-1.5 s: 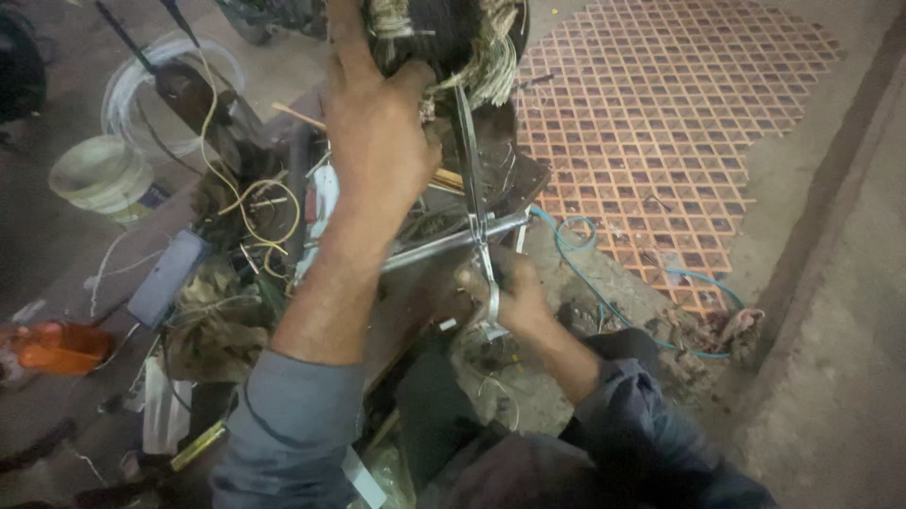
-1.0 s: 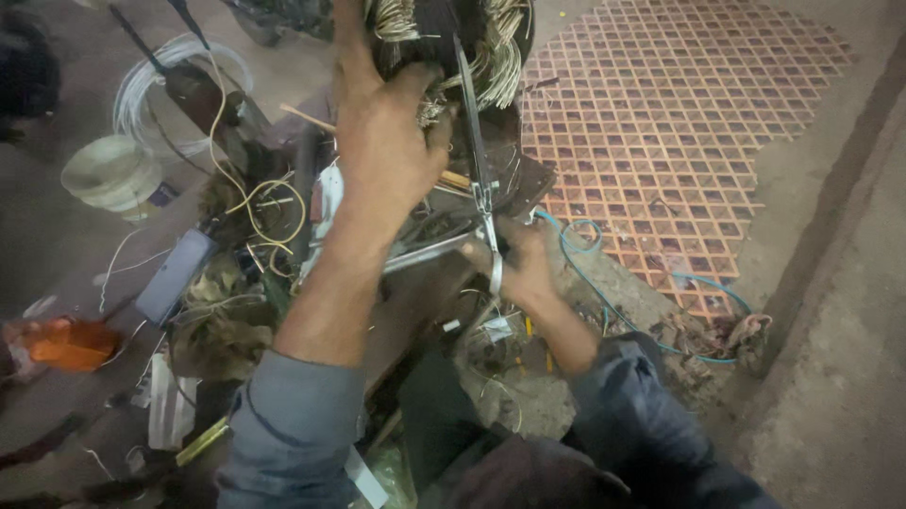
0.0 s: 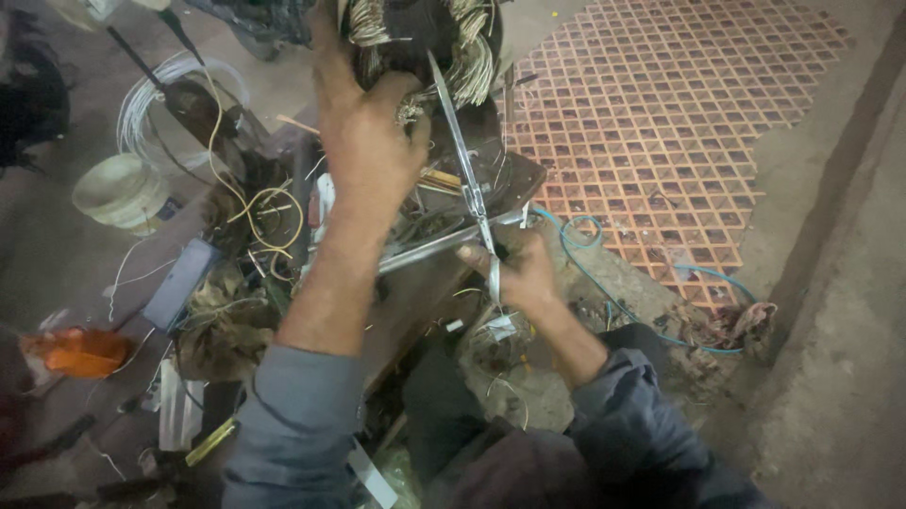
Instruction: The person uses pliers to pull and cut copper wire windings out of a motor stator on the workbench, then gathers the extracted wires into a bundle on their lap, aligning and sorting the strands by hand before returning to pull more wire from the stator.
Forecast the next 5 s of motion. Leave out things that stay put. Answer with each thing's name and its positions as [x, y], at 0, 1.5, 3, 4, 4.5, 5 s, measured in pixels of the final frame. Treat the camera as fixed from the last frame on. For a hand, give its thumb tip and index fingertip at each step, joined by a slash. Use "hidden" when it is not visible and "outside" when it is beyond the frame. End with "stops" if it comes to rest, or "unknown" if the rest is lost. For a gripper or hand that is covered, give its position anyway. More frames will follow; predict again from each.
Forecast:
large steel scissors: [474, 198] [455, 200] [530, 278] [481, 215] [462, 172] [478, 245]
left hand: [418, 120]/[411, 93] [419, 128]/[406, 102] [432, 110]/[432, 94] [427, 108]/[439, 18] [418, 99]/[418, 50] [422, 117]/[429, 70]
right hand: [461, 251]/[470, 243] [431, 252]/[451, 266] [525, 334]/[516, 309] [476, 270]/[484, 267] [452, 220]/[460, 219] [471, 293]/[472, 289]

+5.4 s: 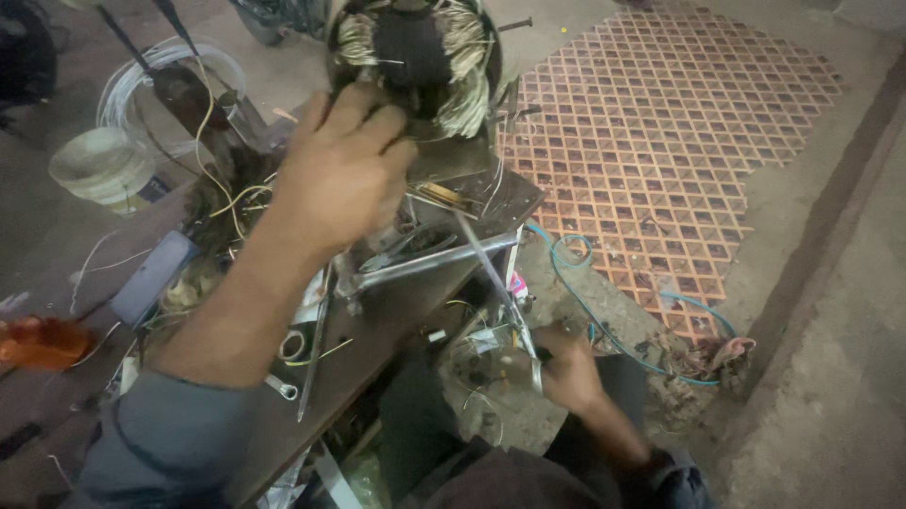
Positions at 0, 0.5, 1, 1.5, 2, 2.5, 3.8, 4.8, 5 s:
large steel scissors: [515, 314] [421, 301] [367, 269] stops
cylindrical motor stator with windings: [413, 54] [401, 61] [402, 83] [407, 73] [365, 41] [373, 52] [440, 19] [476, 7] [473, 10]
brown metal swivel cradle: [453, 153] [453, 153] [453, 153] [453, 153] [428, 97] [403, 143] [362, 84] [427, 91] [428, 91]
left hand: [400, 183]/[400, 156] [391, 111]/[294, 37] [345, 81]/[324, 52] [385, 117]/[318, 48] [277, 108]/[249, 43] [331, 132]/[272, 57] [500, 191]/[452, 100] [353, 96]/[308, 39] [369, 108]/[327, 56]
right hand: [512, 358]/[524, 347] [423, 340]/[442, 321] [393, 301]/[399, 286] [402, 315]/[409, 299] [534, 49]/[550, 41] [440, 193]/[451, 157] [494, 108]/[543, 52] [544, 25]/outside [545, 6]/outside

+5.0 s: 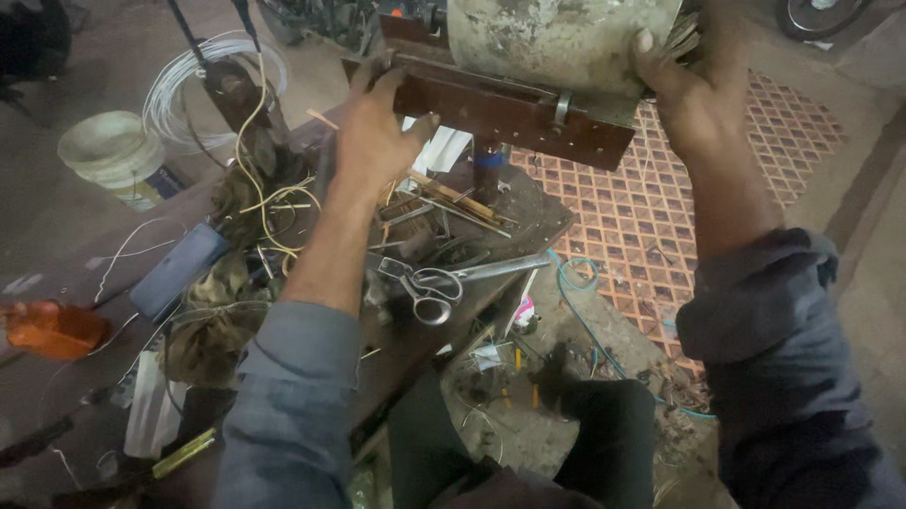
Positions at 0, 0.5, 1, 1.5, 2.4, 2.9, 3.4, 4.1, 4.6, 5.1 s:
cylindrical motor stator with windings: [559, 37] [553, 32] [569, 15] [576, 7] outside outside outside stops
left hand: [433, 121]/[398, 66] [424, 107]/[384, 35] [420, 123]/[388, 57] [448, 66]/[408, 28] [497, 44]/[480, 40] [488, 25]/[462, 27] outside [485, 61]/[476, 51] outside [488, 49]/[471, 22]
right hand: [639, 41]/outside outside outside outside outside [638, 72]/[654, 43] [722, 37]/[716, 12] [660, 32]/outside [647, 52]/outside [632, 91]/[704, 2]

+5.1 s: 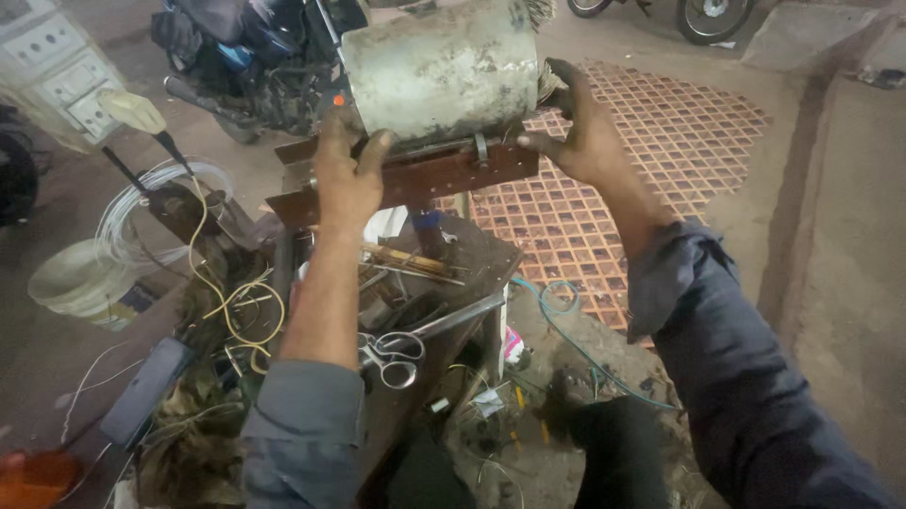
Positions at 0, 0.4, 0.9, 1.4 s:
cylindrical motor stator with windings: [442, 73] [445, 71] [444, 72] [411, 62]
brown metal swivel cradle: [413, 178] [414, 174] [416, 176] [344, 205]
left hand: [386, 136]/[364, 119] [399, 154]/[377, 143] [399, 142]/[380, 135] [446, 162]/[408, 129]
right hand: [522, 142]/[555, 63] [514, 138]/[542, 61] [508, 126]/[557, 57] [389, 108]/[428, 5]

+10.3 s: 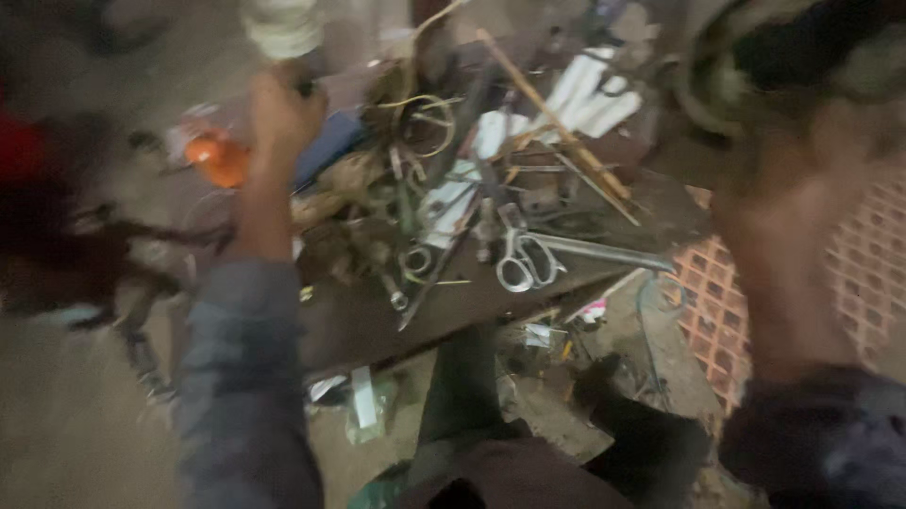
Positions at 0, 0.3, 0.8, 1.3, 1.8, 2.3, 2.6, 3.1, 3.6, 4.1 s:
cylindrical motor stator with windings: [800, 57] [803, 46] [818, 37] [831, 39] [833, 38] [874, 47] [864, 40] stops
thin winding wire strands: hidden hidden hidden hidden hidden [637, 320] [814, 370] [660, 307] [720, 389] [640, 256]
left hand: [326, 81]/[318, 61] [489, 50]/[486, 22] [783, 8]/outside unknown
right hand: [753, 146]/[752, 115] [749, 143]/[757, 108] [785, 160]/[794, 119] [803, 134]/[807, 130] [770, 127]/[792, 119] [650, 415]/[662, 402] [794, 429]/[812, 415] [723, 386]/[734, 367] [765, 429]/[779, 428] [768, 208]/[800, 173]

